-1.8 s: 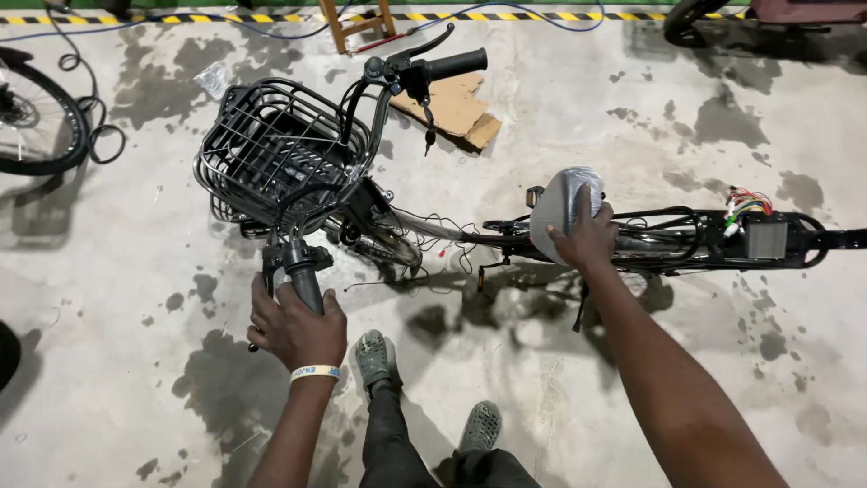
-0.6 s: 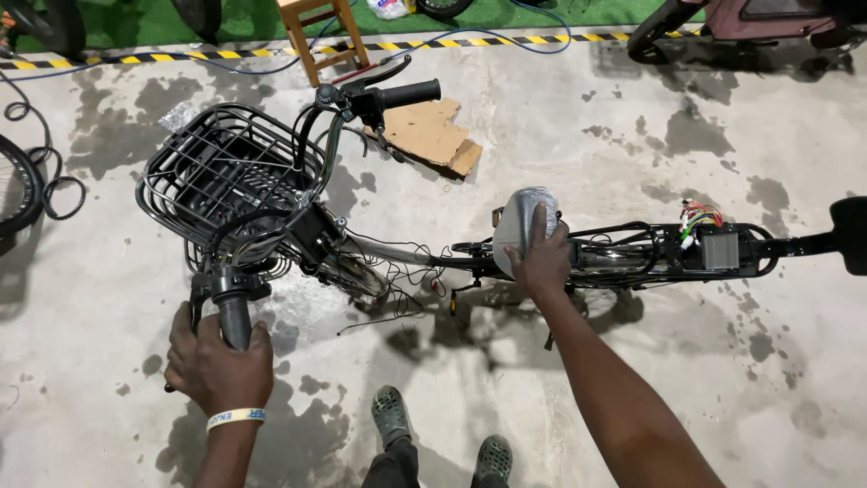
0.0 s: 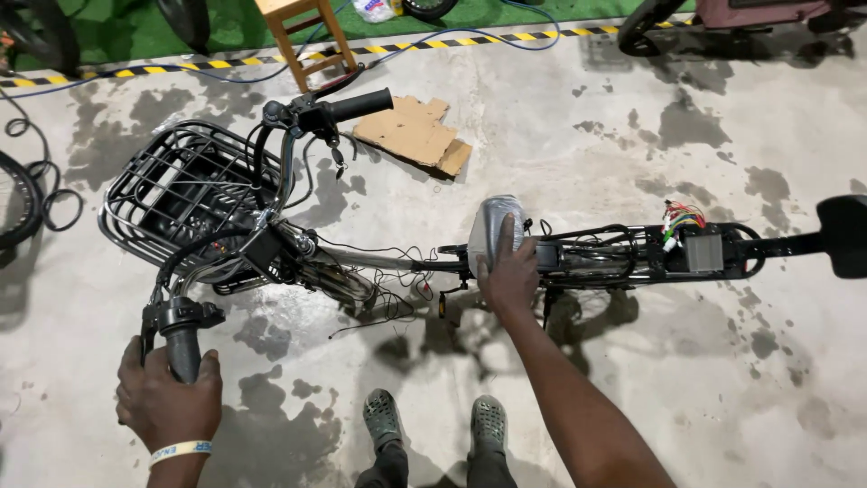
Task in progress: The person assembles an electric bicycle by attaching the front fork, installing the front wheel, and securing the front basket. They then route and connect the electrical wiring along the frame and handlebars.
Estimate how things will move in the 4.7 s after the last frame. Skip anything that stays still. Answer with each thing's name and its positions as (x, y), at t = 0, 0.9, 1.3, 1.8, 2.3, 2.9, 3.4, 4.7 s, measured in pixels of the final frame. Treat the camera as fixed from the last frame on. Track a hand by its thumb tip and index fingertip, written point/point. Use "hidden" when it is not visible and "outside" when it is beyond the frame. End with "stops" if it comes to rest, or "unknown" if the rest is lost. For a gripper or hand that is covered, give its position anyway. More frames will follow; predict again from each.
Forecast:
black electric bicycle: (431, 266) (449, 273) (435, 270) (441, 263) (460, 252) (464, 258) (440, 283) (429, 286)
left hand: (211, 356)/(171, 351) (384, 336)/(362, 306) (397, 337)/(390, 328) (510, 241)/(484, 234) (559, 222)/(518, 221) (552, 223)/(524, 225) (441, 306)/(432, 302) (358, 301)/(353, 298)
right hand: (480, 255)/(512, 215) (546, 229)/(578, 207) (571, 221)/(596, 207) (552, 225)/(591, 198) (608, 223)/(614, 238) (603, 241)/(620, 257) (517, 278)/(541, 261) (395, 286)/(393, 283)

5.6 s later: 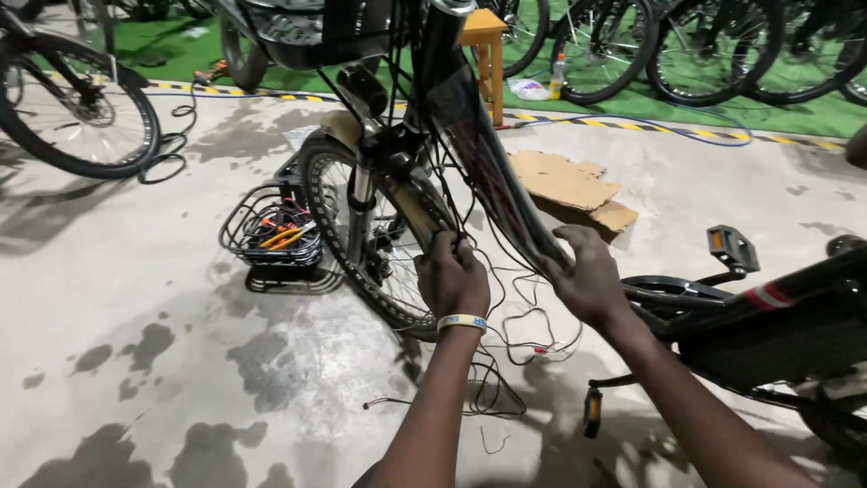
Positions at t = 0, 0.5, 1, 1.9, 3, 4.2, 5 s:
black electric bicycle: (603, 296) (596, 295) (600, 293) (591, 270) (599, 298) (511, 150) (591, 62)
thin black cable: (494, 305) (467, 368) (431, 371) (405, 292) (397, 284) (460, 278) hidden
left hand: (462, 243)/(462, 243) (396, 264)/(401, 273) (380, 250)/(390, 254) (401, 309)/(401, 321) (415, 319)/(401, 319) (406, 180)/(392, 177) unknown
right hand: (539, 258)/(556, 232) (468, 278)/(472, 260) (434, 312)/(462, 274) (471, 274)/(489, 251) (431, 339)/(463, 322) outside unknown

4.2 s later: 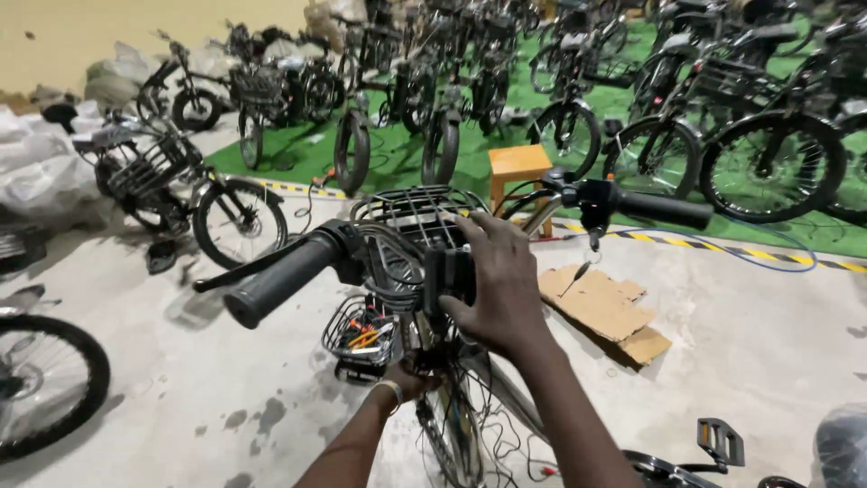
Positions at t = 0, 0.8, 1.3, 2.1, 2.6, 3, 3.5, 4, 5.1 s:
black electric bicycle: (508, 380) (344, 228) (310, 172) (587, 456) stops
black wire basket of tools: (363, 333) (363, 333) (363, 333) (367, 334) (369, 349) (302, 394) outside outside outside
thin black cable: (488, 427) hidden hidden hidden hidden hidden (500, 454) stops
left hand: (447, 381)/(441, 368) (216, 225)/(251, 194) (197, 194)/(230, 187) (324, 333)/(323, 336) (328, 325)/(322, 323) (274, 336)/(265, 346) (238, 391)/(212, 401) outside outside
right hand: (443, 300)/(458, 218) (272, 219)/(295, 230) (216, 207)/(290, 226) (352, 326)/(359, 337) (365, 325)/(378, 335) (319, 358)/(306, 370) outside outside outside

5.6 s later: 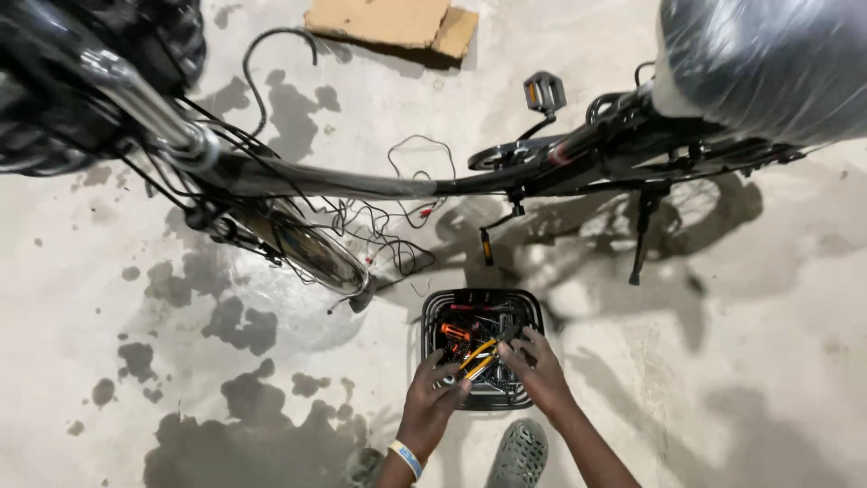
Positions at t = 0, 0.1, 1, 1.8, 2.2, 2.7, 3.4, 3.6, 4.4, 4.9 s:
black electric bicycle: (467, 184) (467, 184) (457, 184) (360, 168) (277, 176) (244, 169) (226, 193) (359, 182) stops
thin black cable: (379, 233) (379, 233) (379, 233) (379, 233) (379, 233) (379, 233) (285, 225) (300, 236) (326, 222) (404, 212)
left hand: (467, 383)/(443, 351) (458, 381)/(432, 338) unknown
right hand: (501, 348)/(524, 327) (486, 335)/(485, 327) (631, 104)/outside outside outside outside (93, 209)/(82, 211) (113, 245)/(125, 235) (323, 276)/(326, 268) (368, 282)/(375, 268)

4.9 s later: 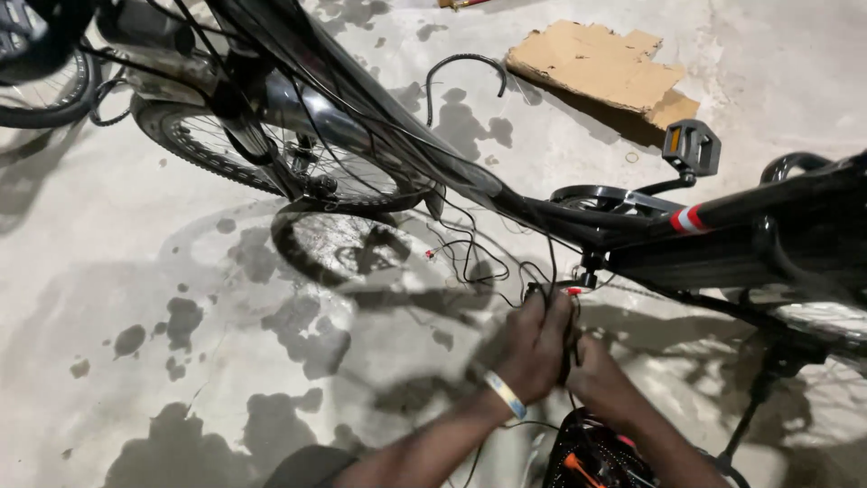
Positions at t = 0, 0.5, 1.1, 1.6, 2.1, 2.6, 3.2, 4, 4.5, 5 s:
thin black cable: (542, 282) (485, 299) (494, 319) (502, 304) (574, 278) (525, 323) (505, 364) (511, 308) (478, 242) (457, 209)
white zip tie: hidden hidden (547, 396) (547, 396) (547, 396) (547, 396) (634, 437) (574, 361) (522, 295) (554, 200)
left hand: (564, 294)/(563, 324) (343, 209)/(360, 224) (441, 296)/(433, 308) (367, 255)/(330, 232) (490, 225)/(466, 204) (513, 325)/(495, 299) (505, 312)/(520, 307) (486, 275)/(518, 276) (500, 258)/(521, 258) (528, 218)/(535, 211)
right hand: (542, 365)/(549, 346) (642, 313)/(647, 316) (663, 314)/(657, 323) (667, 305)/(655, 296) (815, 392)/(828, 398) (685, 402)/(690, 387) outside (519, 397)/(528, 405) (530, 303)/(516, 313) (574, 208)/(564, 232)

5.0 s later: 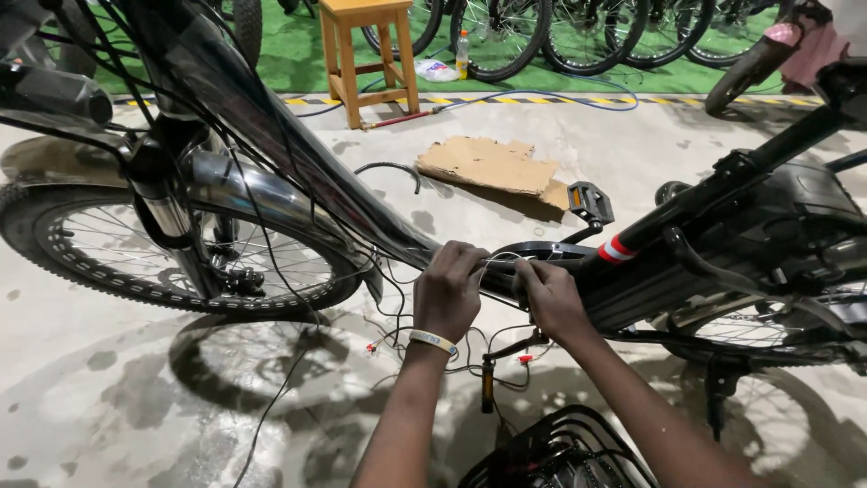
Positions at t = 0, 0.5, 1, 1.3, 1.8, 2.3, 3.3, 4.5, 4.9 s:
thin black cable: (406, 278) (439, 299) (455, 310) (443, 300) (457, 304) (456, 305) (456, 306) (460, 303) (463, 305)
white zip tie: (499, 256) (471, 260) (515, 223) (509, 207) (468, 275) (463, 295) (444, 344) (469, 279) (487, 297)
left hand: (483, 269)/(490, 259) (442, 240)/(439, 240) (454, 253)/(459, 250) (461, 259)/(457, 254) (463, 266)/(470, 261) (478, 274)/(476, 259) (480, 276)/(480, 262) (477, 277)/(503, 256) (480, 266)/(501, 243)
right hand: (519, 258)/(514, 285) (504, 270)/(510, 301) (544, 243)/(525, 229) (547, 246)/(531, 238) (478, 321)/(475, 320) (470, 318)/(461, 308) (451, 312)/(445, 318) (479, 280)/(473, 290) (496, 292)/(481, 289)

